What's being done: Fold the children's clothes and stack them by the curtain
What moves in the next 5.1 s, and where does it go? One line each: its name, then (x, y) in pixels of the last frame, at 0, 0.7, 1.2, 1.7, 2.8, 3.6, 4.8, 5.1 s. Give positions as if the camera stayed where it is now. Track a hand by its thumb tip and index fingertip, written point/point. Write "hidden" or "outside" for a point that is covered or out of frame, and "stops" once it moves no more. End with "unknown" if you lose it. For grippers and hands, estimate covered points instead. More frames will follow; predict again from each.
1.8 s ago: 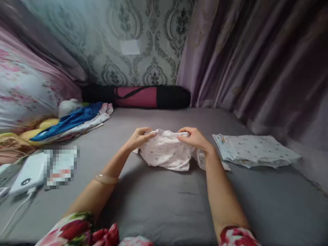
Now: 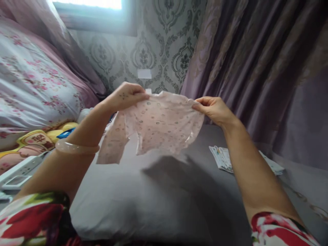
pale pink patterned long-sleeved child's shirt: (161, 123) (174, 122) (166, 121) (165, 114) (157, 170) (158, 158) (160, 153) (158, 151)
left hand: (149, 96)/(144, 98) (153, 101)/(150, 101) (150, 94)/(149, 96) (146, 89)/(145, 91) (145, 139)/(144, 141) (150, 131)/(149, 132) (170, 136)/(172, 136) (176, 139)/(179, 138)
right hand: (190, 107)/(191, 107) (194, 104)/(194, 107) (187, 100)/(189, 103) (188, 96)/(190, 98) (172, 142)/(173, 143) (169, 133)/(169, 132) (190, 147)/(195, 154) (188, 153)/(188, 152)

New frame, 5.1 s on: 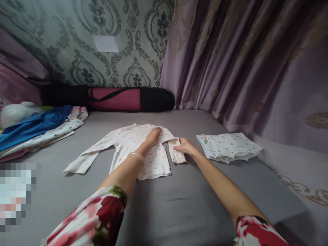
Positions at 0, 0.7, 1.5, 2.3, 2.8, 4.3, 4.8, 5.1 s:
left hand: (160, 132)/(163, 131) (164, 135)/(164, 131) (164, 135)/(163, 130) (166, 135)/(163, 129) (166, 137)/(163, 130) (62, 151)/(71, 148) (70, 145)/(66, 148) (71, 143)/(66, 144)
right hand: (175, 148)/(175, 145) (194, 142)/(192, 144) (192, 135)/(192, 136) (198, 134)/(195, 133) (169, 134)/(168, 130) (112, 138)/(117, 131) (117, 133)/(116, 132) (116, 134)/(117, 130)

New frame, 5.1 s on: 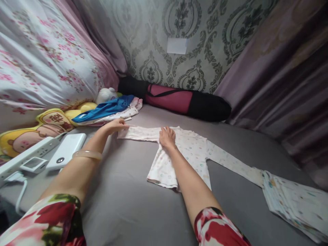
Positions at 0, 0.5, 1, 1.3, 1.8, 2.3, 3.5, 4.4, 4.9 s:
pale pink patterned long-sleeved child's shirt: (182, 154) (181, 155) (181, 155) (181, 155) (181, 155) (181, 155) (182, 161) (181, 161) (177, 156)
left hand: (129, 128)/(126, 128) (122, 127)/(124, 126) (161, 134)/(161, 130) (134, 131)/(132, 127) (130, 134)/(132, 125) (151, 155)/(147, 161) unknown
right hand: (161, 132)/(161, 128) (159, 131)/(163, 127) (160, 134)/(162, 127) (160, 132)/(162, 127) (194, 144)/(193, 136) (226, 185)/(219, 178) (210, 192)/(207, 189) (213, 199)/(204, 185) (179, 161)/(174, 160)

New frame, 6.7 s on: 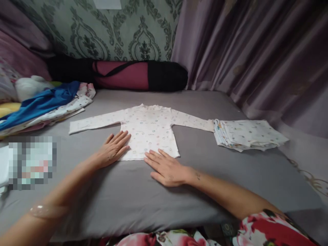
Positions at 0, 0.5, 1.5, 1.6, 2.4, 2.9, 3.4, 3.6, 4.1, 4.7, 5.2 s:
left hand: (128, 146)/(131, 136) (183, 156)/(180, 153) (177, 155)/(176, 157) (180, 155)/(177, 157) (139, 139)/(137, 128) (123, 154)/(127, 140) (133, 144)/(136, 140) (149, 139)/(152, 131) (136, 142)/(133, 132) (137, 132)/(137, 132) (168, 121)/(169, 112)
right hand: (151, 175)/(143, 161) (179, 124)/(177, 125) (179, 120)/(177, 121) (180, 120)/(177, 121) (158, 129)/(161, 120) (168, 157)/(162, 146) (164, 147)/(161, 147) (153, 133)/(151, 128) (155, 144)/(158, 134) (204, 125)/(199, 126) (208, 125)/(206, 123)

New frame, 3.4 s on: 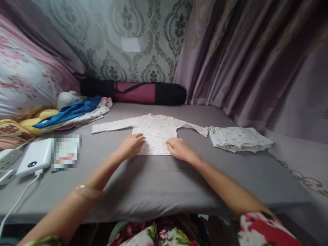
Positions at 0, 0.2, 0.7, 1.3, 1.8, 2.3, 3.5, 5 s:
left hand: (144, 142)/(145, 140) (156, 139)/(158, 134) (145, 142)/(143, 134) (147, 133)/(146, 134) (172, 127)/(172, 121) (175, 126)/(175, 120) (151, 109)/(154, 116) (145, 119)/(146, 115)
right hand: (169, 144)/(166, 146) (160, 135)/(158, 131) (161, 144)/(163, 136) (201, 130)/(197, 131) (205, 131)/(204, 130) (205, 117)/(208, 117) (161, 102)/(160, 107) (165, 120)/(172, 117)

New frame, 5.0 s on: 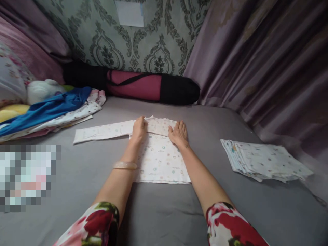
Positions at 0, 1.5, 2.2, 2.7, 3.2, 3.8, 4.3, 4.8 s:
left hand: (145, 124)/(147, 119) (149, 128)/(152, 125) (157, 130)/(152, 123) (89, 130)/(82, 128) (86, 120)/(81, 121) (110, 94)/(109, 91) (161, 108)/(158, 98) (136, 136)/(141, 121)
right hand: (171, 127)/(179, 122) (187, 122)/(186, 120) (170, 130)/(176, 123) (150, 127)/(153, 120) (134, 129)/(138, 121) (127, 133)/(135, 120) (164, 117)/(154, 121) (166, 121)/(163, 119)

